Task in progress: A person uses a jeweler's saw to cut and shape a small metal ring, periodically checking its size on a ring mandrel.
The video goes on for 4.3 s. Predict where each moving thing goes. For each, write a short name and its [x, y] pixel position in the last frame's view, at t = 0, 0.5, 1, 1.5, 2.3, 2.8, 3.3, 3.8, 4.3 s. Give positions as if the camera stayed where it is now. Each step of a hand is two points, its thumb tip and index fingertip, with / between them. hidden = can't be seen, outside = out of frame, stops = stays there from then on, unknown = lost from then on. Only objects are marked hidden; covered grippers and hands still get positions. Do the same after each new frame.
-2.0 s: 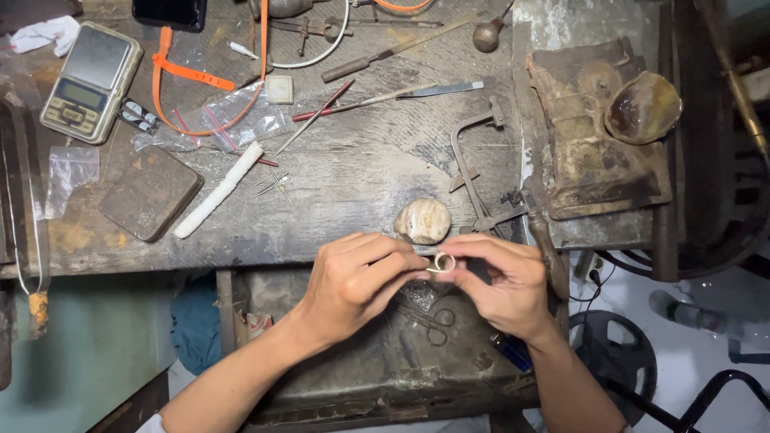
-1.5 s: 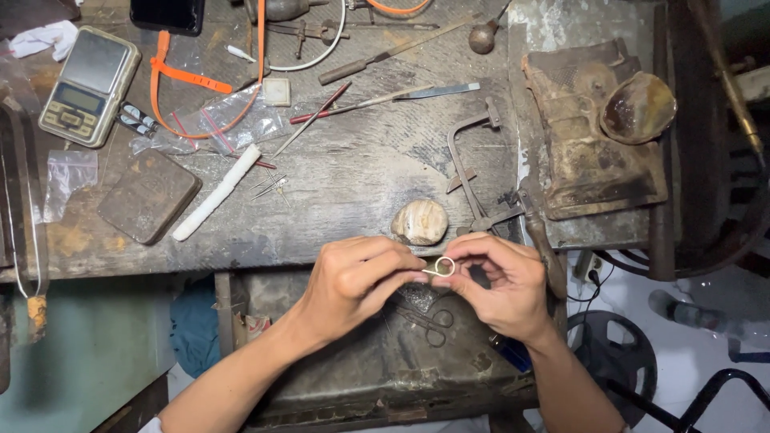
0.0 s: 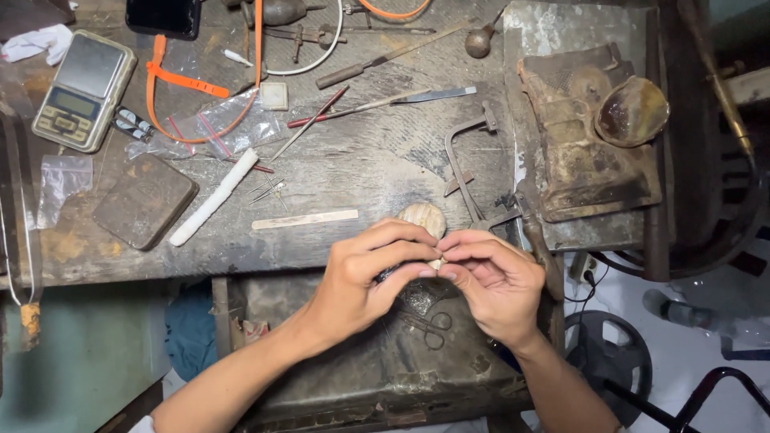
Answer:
small metal ring: [437, 262] [429, 208] [427, 207] [415, 212] [402, 224] [405, 224] [401, 227] stops
jeweler's saw: [476, 213] [480, 219] [490, 235] [476, 251] [437, 252] [419, 249] [411, 247] stops
left hand: [435, 266]/[438, 262] [432, 210]/[433, 206] [425, 208]/[431, 204] [416, 214]/[419, 203] [408, 229]/[399, 223] [401, 227]/[399, 227] [396, 224]/[394, 230] [392, 225]/[390, 233] [391, 226]/[387, 232]
right hand: [442, 264]/[448, 252] [520, 258]/[537, 233] [469, 309]/[496, 266] [451, 316]/[461, 294] [436, 317]/[448, 289] [433, 304]/[436, 278] [432, 295]/[432, 273] [436, 297]/[433, 272] [445, 303]/[434, 275]

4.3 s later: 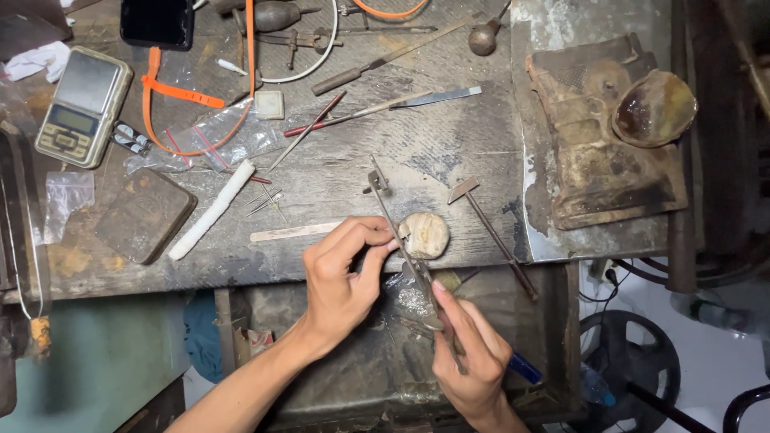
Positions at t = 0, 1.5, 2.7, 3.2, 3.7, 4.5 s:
jeweler's saw: [410, 262] [400, 265] [406, 277] [405, 271] [409, 280] [406, 268]
left hand: [392, 237]/[388, 244] [376, 243]/[379, 259] [374, 243]/[381, 256] stops
right hand: [451, 315]/[438, 288] [428, 311]/[426, 286] [435, 323]/[432, 296] [432, 318]/[429, 290] [440, 328]/[431, 301] [431, 318]/[426, 291]

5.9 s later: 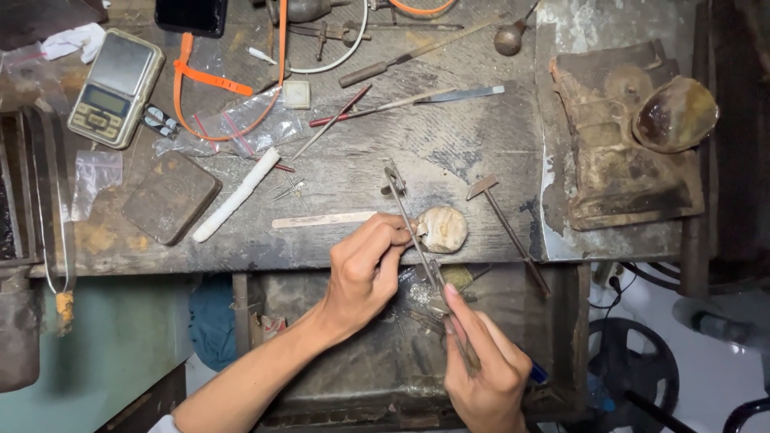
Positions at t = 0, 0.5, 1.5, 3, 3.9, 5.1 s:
right hand: [451, 317]/[449, 289] [449, 315]/[447, 286] [449, 302]/[449, 279] [456, 325]/[453, 302] [455, 324]/[455, 299] [461, 329]/[458, 303]

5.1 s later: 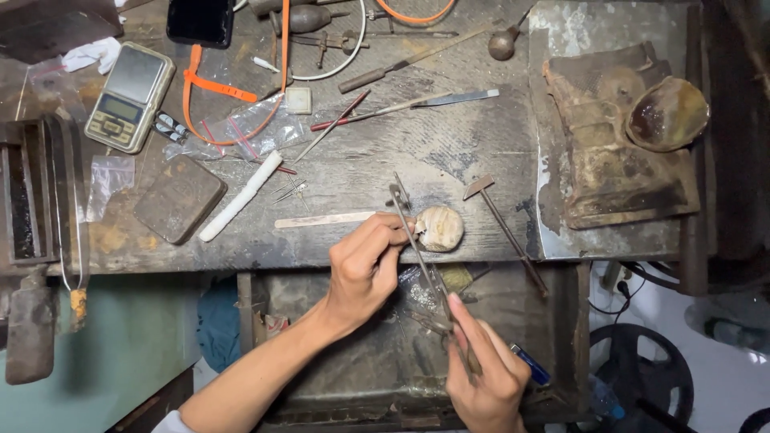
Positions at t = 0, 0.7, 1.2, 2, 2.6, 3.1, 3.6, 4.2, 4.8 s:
small metal ring: [413, 235] [418, 227] [421, 223] [408, 235] [431, 251] [435, 253] [433, 256] [429, 243] [430, 238]
jeweler's saw: [428, 275] [440, 270] [457, 263] [491, 219] stops
left hand: [394, 234]/[403, 242] [406, 232]/[408, 234] [401, 235]/[413, 227] [395, 228]/[408, 222] [428, 260]/[438, 236] [437, 261]/[441, 242] [438, 263]/[438, 247] [426, 250]/[428, 232] [421, 242]/[435, 218]
right hand: [458, 326]/[455, 299] [452, 321]/[461, 300] [459, 322]/[461, 300] [542, 245]/[549, 229] [448, 256]/[449, 245] [451, 246]/[448, 248] [447, 249]/[445, 256] [450, 255]/[454, 267] [464, 251]/[462, 248]

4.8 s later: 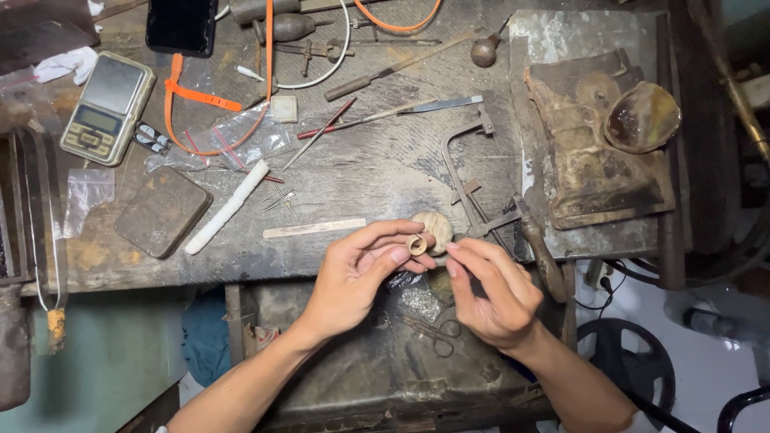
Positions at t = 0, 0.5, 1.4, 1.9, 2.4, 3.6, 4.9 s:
small metal ring: [417, 244] [403, 234] [378, 211] [366, 205] hidden [381, 204] [403, 236]
jeweler's saw: [474, 220] [474, 220] [474, 220] [474, 220] [474, 220] [528, 178] [527, 166]
tapered steel ring mandrel: [671, 178] [671, 178] [673, 211] [553, 259] [435, 307] [360, 256] [379, 275]
small metal hammer: [487, 224] [487, 224] [487, 224] [487, 224] [487, 224] [487, 224] [472, 244]
small glazed crucible bowl: [641, 118] [641, 118] [641, 127] [636, 134] stops
left hand: [409, 249]/[422, 224] [398, 244]/[402, 224] [368, 217]/[380, 197] [354, 203]/[365, 185] [430, 289]/[433, 244] [368, 193]/[402, 212] [396, 225]/[413, 242]
right hand: [452, 256]/[449, 254] [648, 214]/[682, 202] [639, 347]/[622, 333] unknown

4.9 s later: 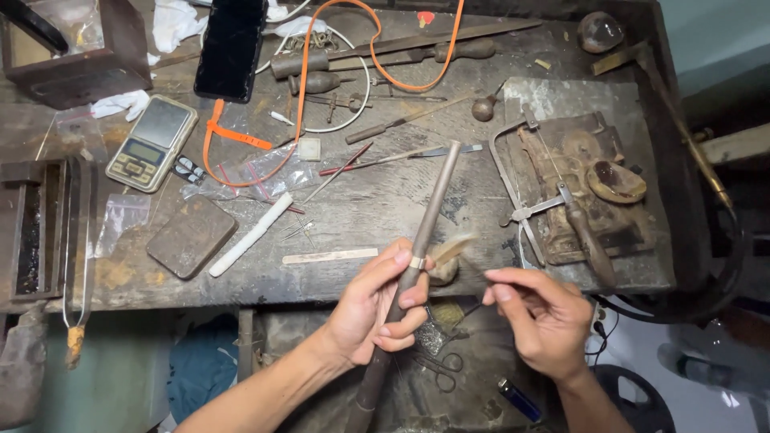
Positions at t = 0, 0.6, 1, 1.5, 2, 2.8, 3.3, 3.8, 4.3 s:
small metal hammer: [478, 272] [470, 272] [466, 271] [534, 305] [568, 361] [560, 383] [555, 377] [537, 368] [505, 339]
left hand: [410, 252]/[425, 268] [417, 260]/[405, 278] [398, 242]/[428, 263] [398, 243]/[424, 260] [395, 249]/[420, 271] [398, 253]/[421, 276] [404, 256]/[424, 275] [400, 256]/[420, 275] [400, 253]/[418, 274]
right hand: [496, 287]/[489, 274] [487, 284]/[481, 273] [478, 289]/[470, 273] [521, 319]/[505, 309] [538, 348]/[522, 332] [541, 360]/[525, 347] [540, 356]/[528, 337] [509, 347]/[517, 336] [500, 327]/[494, 316]

